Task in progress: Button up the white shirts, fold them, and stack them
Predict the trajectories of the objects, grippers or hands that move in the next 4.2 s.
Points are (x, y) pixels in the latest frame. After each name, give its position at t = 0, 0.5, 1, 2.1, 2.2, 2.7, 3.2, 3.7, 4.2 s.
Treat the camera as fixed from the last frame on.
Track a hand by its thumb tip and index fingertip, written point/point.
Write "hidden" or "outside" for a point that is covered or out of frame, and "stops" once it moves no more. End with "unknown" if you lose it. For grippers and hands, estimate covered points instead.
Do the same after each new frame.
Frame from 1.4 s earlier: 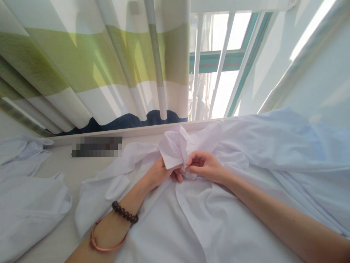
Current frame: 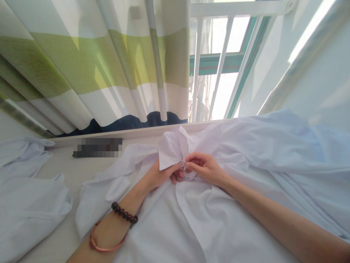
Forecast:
left hand: (184, 163)/(184, 172) (183, 165)/(184, 170) (184, 166)/(185, 172) (184, 165)/(182, 171) (183, 165)/(182, 171) (184, 167)/(182, 172) (185, 170)/(182, 177) (185, 171)/(182, 179) (185, 167)/(181, 176)

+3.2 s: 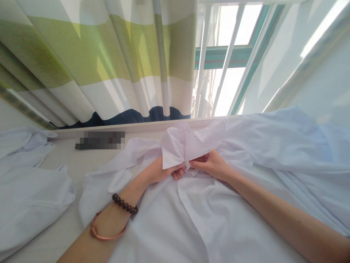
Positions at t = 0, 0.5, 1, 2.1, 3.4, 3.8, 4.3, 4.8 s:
left hand: (188, 165)/(184, 172) (187, 166)/(184, 174) (187, 162)/(183, 171) (185, 161)/(184, 161) stops
right hand: (189, 164)/(186, 158) (189, 165)/(190, 163) (189, 165)/(189, 164) (188, 163)/(186, 162) (187, 163)/(188, 161) (186, 162)/(189, 161) (187, 163)/(189, 172) (189, 163)/(192, 172)

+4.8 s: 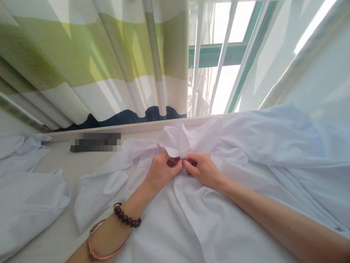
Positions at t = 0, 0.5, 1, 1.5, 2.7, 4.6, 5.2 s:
left hand: (180, 162)/(179, 162) (180, 159)/(179, 156) (179, 154)/(177, 155) (157, 146)/(157, 147) (165, 133)/(164, 127) unknown
right hand: (185, 163)/(188, 171) (183, 161)/(186, 169) (186, 156)/(185, 158) (194, 142)/(192, 137) (196, 132)/(184, 123) (186, 117)/(184, 125) (184, 123)/(187, 131)

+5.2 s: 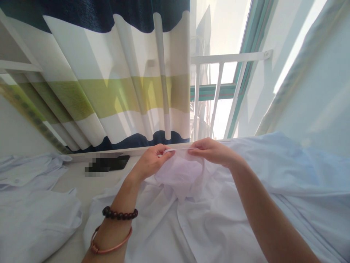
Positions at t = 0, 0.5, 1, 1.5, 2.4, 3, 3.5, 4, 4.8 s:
white button-up shirt: (186, 221) (187, 221) (188, 222) (185, 220) (186, 219) (187, 216) (187, 213) (186, 211) (183, 209)
left hand: (176, 151)/(175, 154) (172, 151)/(173, 154) (163, 153)/(165, 148) (161, 160)/(159, 148) (152, 146)/(147, 143) (169, 175)/(156, 187) (173, 162)/(167, 153) (167, 146)/(160, 146) (172, 162)/(174, 170)
right hand: (188, 152)/(190, 158) (195, 139)/(191, 145) (197, 136)/(193, 143) (207, 130)/(200, 134) (206, 139)/(203, 134) (195, 144)/(201, 143) (189, 148)/(198, 163) (196, 149)/(197, 154) (178, 166)/(177, 165)

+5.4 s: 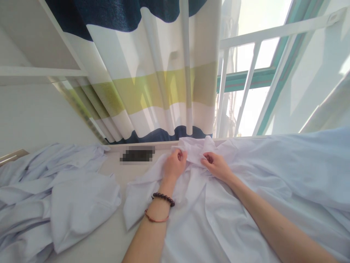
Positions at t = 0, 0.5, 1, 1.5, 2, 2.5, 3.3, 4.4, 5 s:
white button-up shirt: (209, 205) (207, 203) (208, 203) (208, 204) (209, 204) (208, 204) (209, 205) (214, 209) (214, 211)
left hand: (183, 151)/(181, 156) (142, 162)/(136, 155) (142, 163)/(139, 158) (143, 162)/(139, 157) (143, 161)/(138, 155) (160, 158)/(160, 154) (176, 156)/(171, 166) (193, 156)/(183, 141) (195, 160)/(202, 149)
right hand: (202, 159)/(201, 159) (202, 160)/(201, 159) (201, 160)/(201, 159) (202, 160)/(201, 159) (202, 160)/(201, 159) (202, 160)/(201, 159) (206, 154)/(204, 159) (211, 160)/(213, 160) (212, 162)/(212, 162)

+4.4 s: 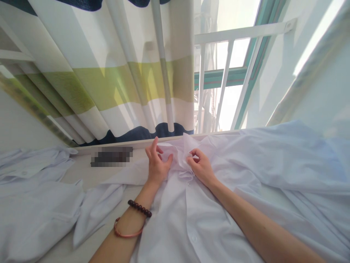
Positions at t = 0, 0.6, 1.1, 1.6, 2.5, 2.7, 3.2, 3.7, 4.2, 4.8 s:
left hand: (171, 155)/(159, 139) (173, 159)/(180, 147) (177, 159)/(176, 159) (180, 161)/(180, 162) (181, 163)/(184, 168) (182, 163)/(182, 170) (183, 164)/(181, 168) (184, 165)/(183, 170) (184, 164)/(185, 167) (185, 169)/(183, 174)
right hand: (188, 158)/(190, 157) (189, 160)/(189, 160) (189, 159)/(189, 159) (185, 160)/(187, 160) (185, 161)/(186, 161) (185, 161)/(186, 160) (183, 163)/(185, 162) (184, 161)/(187, 161) (189, 161)/(186, 160) (186, 168)/(184, 169)

